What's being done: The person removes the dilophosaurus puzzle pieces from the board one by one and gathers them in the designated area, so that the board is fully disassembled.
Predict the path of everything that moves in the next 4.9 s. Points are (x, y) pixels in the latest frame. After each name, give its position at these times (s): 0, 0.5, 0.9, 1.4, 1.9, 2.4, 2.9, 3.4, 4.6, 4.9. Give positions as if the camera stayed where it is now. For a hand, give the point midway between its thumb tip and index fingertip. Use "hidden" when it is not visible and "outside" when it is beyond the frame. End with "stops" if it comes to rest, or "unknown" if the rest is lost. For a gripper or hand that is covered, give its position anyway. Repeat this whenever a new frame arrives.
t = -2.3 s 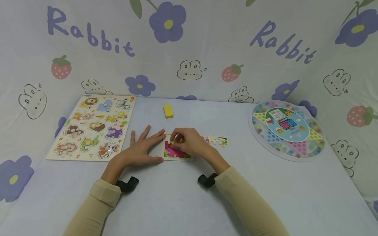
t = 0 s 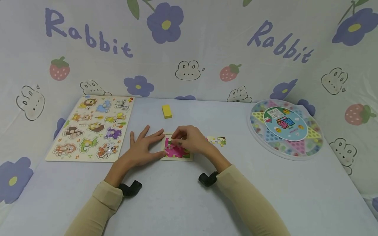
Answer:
pink dinosaur neck puzzle piece: (169, 144) (182, 141) (193, 142) (199, 148) stops
right hand: (177, 139) (189, 137) (199, 139) (205, 143) (204, 144) (204, 145) (204, 145) (206, 147) (199, 144) (190, 143)

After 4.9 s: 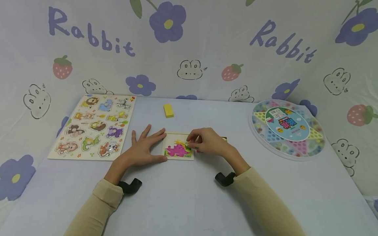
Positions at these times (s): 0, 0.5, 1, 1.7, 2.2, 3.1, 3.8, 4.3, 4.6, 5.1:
pink and yellow puzzle piece: (179, 146) (179, 146) (179, 146) (179, 146) (179, 145) (179, 145) (198, 146) (213, 148) stops
right hand: (191, 142) (185, 141) (184, 141) (185, 140) (184, 138) (185, 137) (203, 138) (216, 140) stops

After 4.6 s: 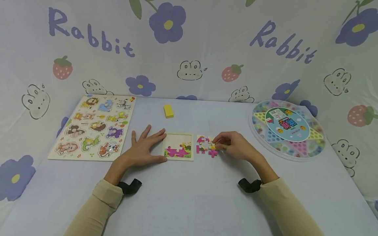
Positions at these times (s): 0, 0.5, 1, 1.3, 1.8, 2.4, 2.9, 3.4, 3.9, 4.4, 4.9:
right hand: (216, 143) (215, 143) (214, 143) (215, 143) (213, 143) (197, 143) (192, 145) (192, 144) (193, 144) stops

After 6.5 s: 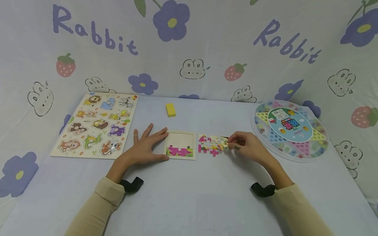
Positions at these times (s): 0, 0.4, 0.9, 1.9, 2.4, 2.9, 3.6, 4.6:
right hand: (228, 143) (231, 146) (230, 146) (229, 145) (228, 145) (217, 142) (187, 144) (179, 146)

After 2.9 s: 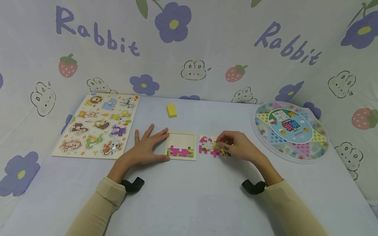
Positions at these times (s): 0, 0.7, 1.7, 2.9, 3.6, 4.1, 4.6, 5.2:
pink and green corner puzzle piece: (172, 152) (172, 152) (172, 152) (173, 151) (173, 151) (175, 150) (192, 152) (203, 160)
right hand: (217, 143) (188, 145) (180, 146) (180, 146) (178, 145) (182, 143) (197, 145) (207, 152)

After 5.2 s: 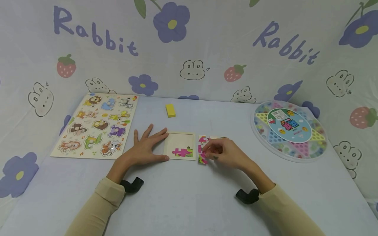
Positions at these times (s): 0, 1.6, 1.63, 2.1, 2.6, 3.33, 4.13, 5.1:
right hand: (207, 152) (206, 154) (206, 154) (204, 151) (191, 148) (188, 149) (188, 149) (188, 146)

